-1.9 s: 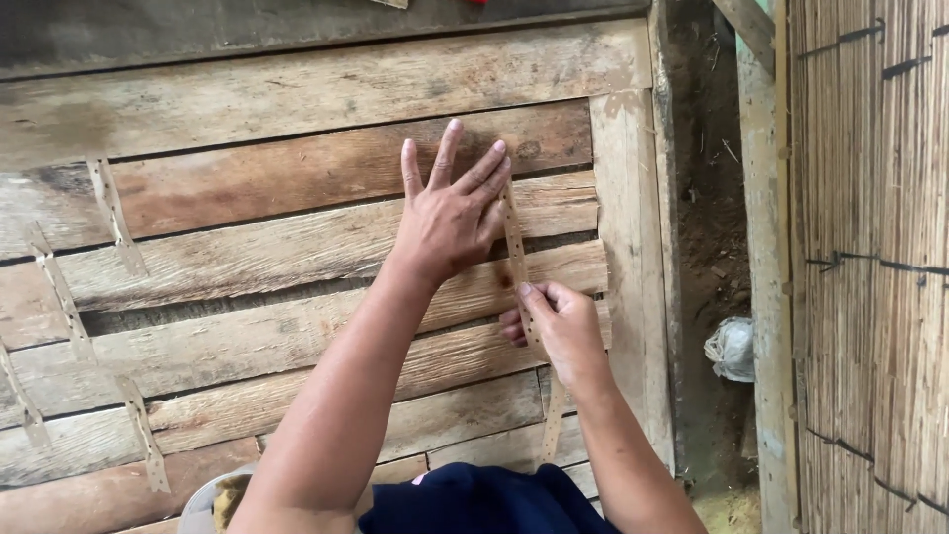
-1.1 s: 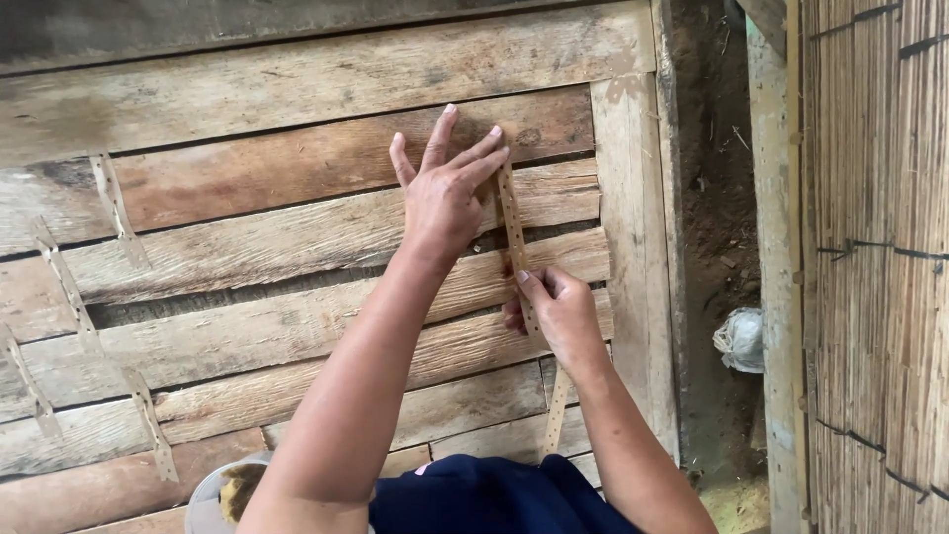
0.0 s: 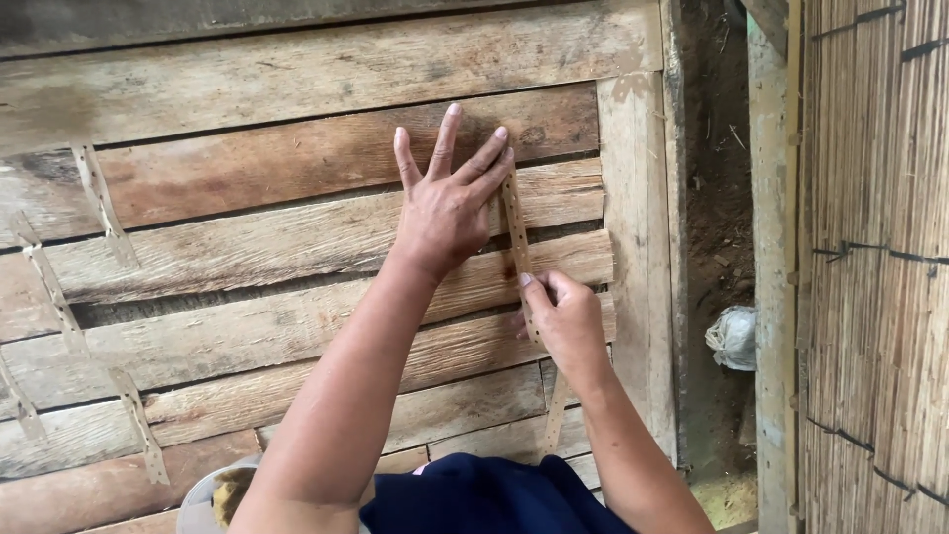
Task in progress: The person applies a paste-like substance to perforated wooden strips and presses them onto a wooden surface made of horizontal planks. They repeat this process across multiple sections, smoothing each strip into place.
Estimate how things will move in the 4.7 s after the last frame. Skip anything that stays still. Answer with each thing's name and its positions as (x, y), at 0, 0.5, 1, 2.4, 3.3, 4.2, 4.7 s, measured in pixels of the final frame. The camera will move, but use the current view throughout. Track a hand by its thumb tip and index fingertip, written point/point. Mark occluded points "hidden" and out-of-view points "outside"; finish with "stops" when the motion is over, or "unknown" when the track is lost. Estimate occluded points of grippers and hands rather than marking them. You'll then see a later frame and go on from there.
long perforated brown tape strip: (528, 297) (526, 302) (526, 294) (525, 300) (519, 281) (528, 279) (546, 350)
left hand: (482, 190)/(513, 152) (489, 203)/(514, 150) (495, 201)/(514, 150) (517, 202)/(513, 151) (522, 217)/(513, 151) (540, 273)/(511, 150) (524, 270)/(510, 148)
right hand: (523, 279)/(516, 300) (551, 242)/(563, 218) (544, 224)/(539, 196) (550, 223)/(538, 200) (517, 298)/(538, 289) (523, 288)/(535, 272) (548, 264)/(561, 252)

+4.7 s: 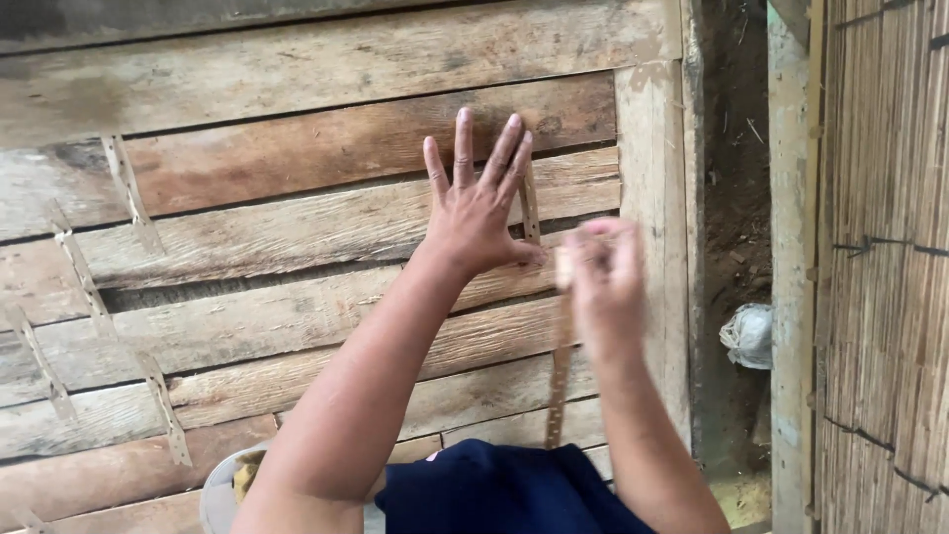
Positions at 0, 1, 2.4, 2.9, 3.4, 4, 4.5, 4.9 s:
long perforated brown tape strip: (562, 338) (618, 154) (725, 132) (620, 120) (614, 135) (607, 151) (631, 239) (743, 422)
left hand: (539, 260)/(526, 137) (535, 253)/(518, 131) (510, 194)/(516, 129) (503, 198)/(507, 126) (506, 196)/(510, 127) (508, 196)/(524, 138) (517, 194)/(526, 135) (674, 450)/(738, 367)
right hand: (565, 253)/(577, 241) (522, 181)/(582, 155) (602, 156)/(667, 129) (508, 149)/(582, 125) (530, 108)/(585, 118) (521, 211)/(581, 180) (564, 276)/(608, 263) (773, 473)/(834, 458)

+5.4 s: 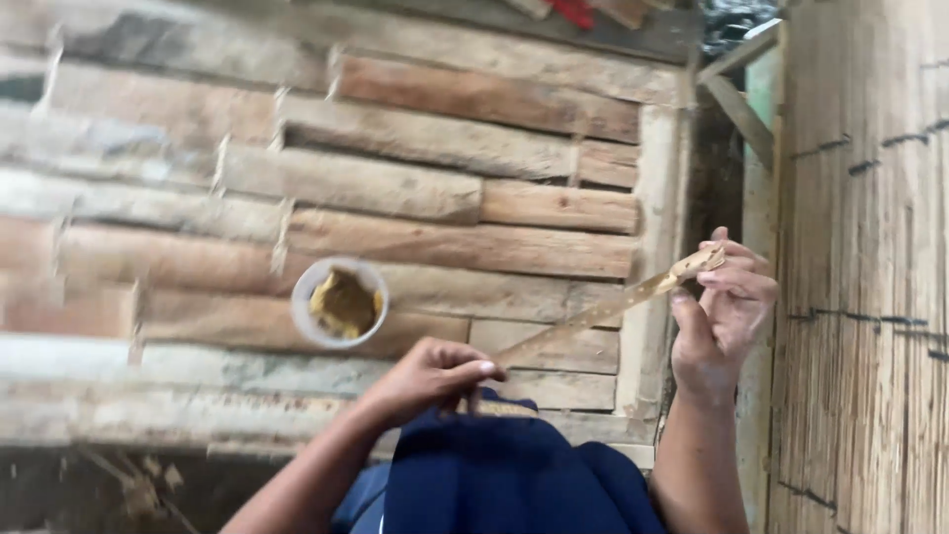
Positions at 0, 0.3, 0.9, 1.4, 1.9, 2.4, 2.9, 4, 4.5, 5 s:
long perforated brown tape strip: (601, 311) (420, 323) (347, 279) (159, 249) (325, 287) (291, 432) (395, 316) (488, 222) (487, 222) (488, 233)
left hand: (493, 366)/(502, 377) (338, 389)/(348, 399) (300, 335)/(307, 355) (155, 334)/(197, 328) (304, 349)/(318, 360) (169, 504)/(209, 519) (403, 404)/(420, 362) (491, 153)/(486, 145) (492, 155)/(482, 134) (493, 171)/(501, 151)
right hand: (681, 289)/(710, 283) (529, 279)/(495, 273) (331, 357)/(313, 313) (345, 313)/(322, 288) (353, 358)/(302, 327) (356, 354)/(310, 314) (407, 361)/(414, 322) (492, 257)/(492, 262) stops

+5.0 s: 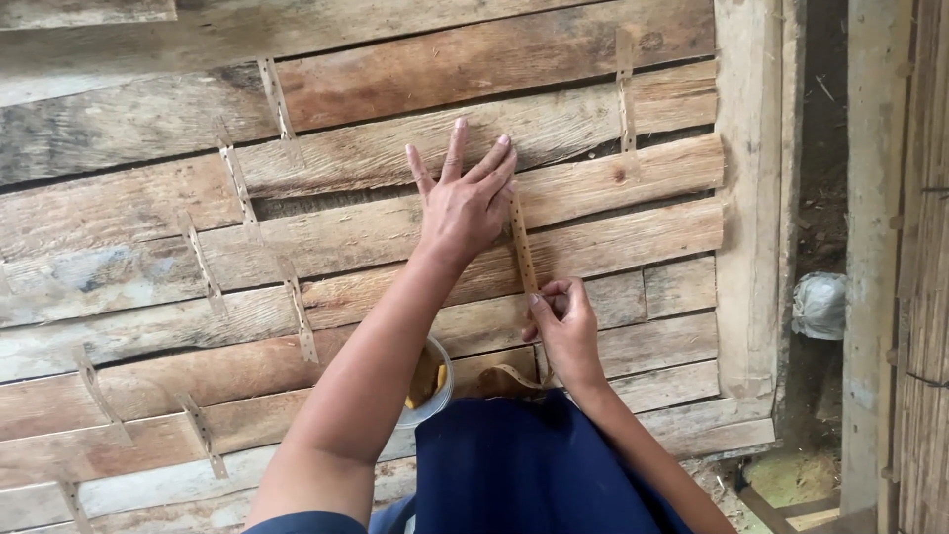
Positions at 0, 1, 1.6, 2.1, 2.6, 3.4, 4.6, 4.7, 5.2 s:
long perforated brown tape strip: (526, 267) (525, 287) (528, 293) (505, 396) (518, 321) (563, 295) (446, 382) (426, 382) (411, 370)
left hand: (513, 187)/(517, 154) (532, 223)/(531, 187) (529, 267)/(532, 182) (527, 266)/(529, 178) (507, 164)/(510, 97) (573, 120)/(566, 68) (404, 456)/(422, 458) (388, 453)/(408, 452) (381, 440)/(399, 456)
right hand: (533, 296)/(544, 293) (529, 299)/(539, 286) (531, 300)/(541, 295) (515, 296)/(522, 292) (521, 273)/(564, 226) (562, 277)/(579, 257) (540, 318)/(478, 304) (528, 306)/(445, 290) (444, 420)/(381, 404)

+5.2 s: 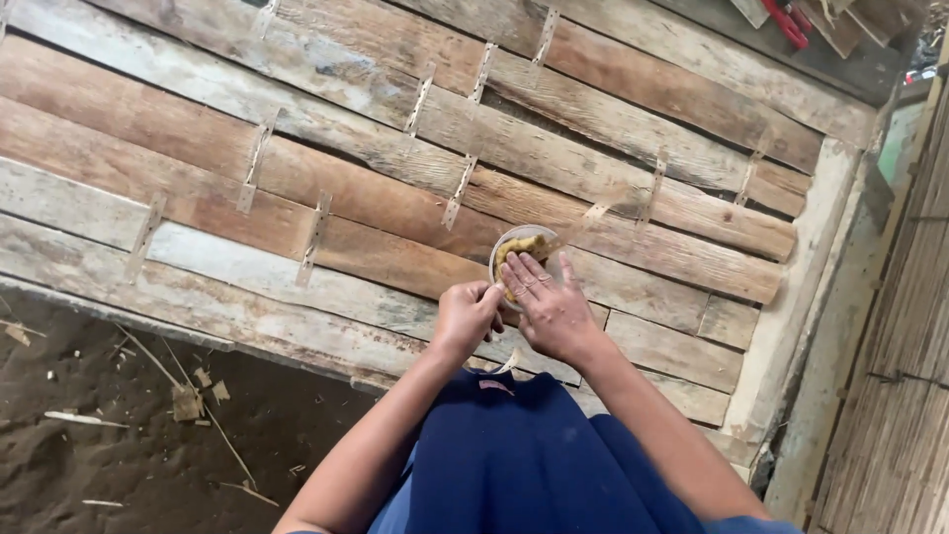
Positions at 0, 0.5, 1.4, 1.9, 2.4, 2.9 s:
long perforated brown tape strip: (552, 246) (510, 289) (686, 351) (719, 337) (712, 335) (715, 330)
left hand: (502, 287)/(507, 309) (527, 325)/(549, 346) (688, 302)/(682, 305) (723, 280)/(723, 272) (722, 280)/(718, 269) (721, 271)/(722, 257)
right hand: (529, 316)/(502, 268) (531, 319)/(512, 268) (697, 408)/(693, 393) (720, 386)/(710, 384) (706, 385)/(699, 384) (710, 382)/(702, 385)

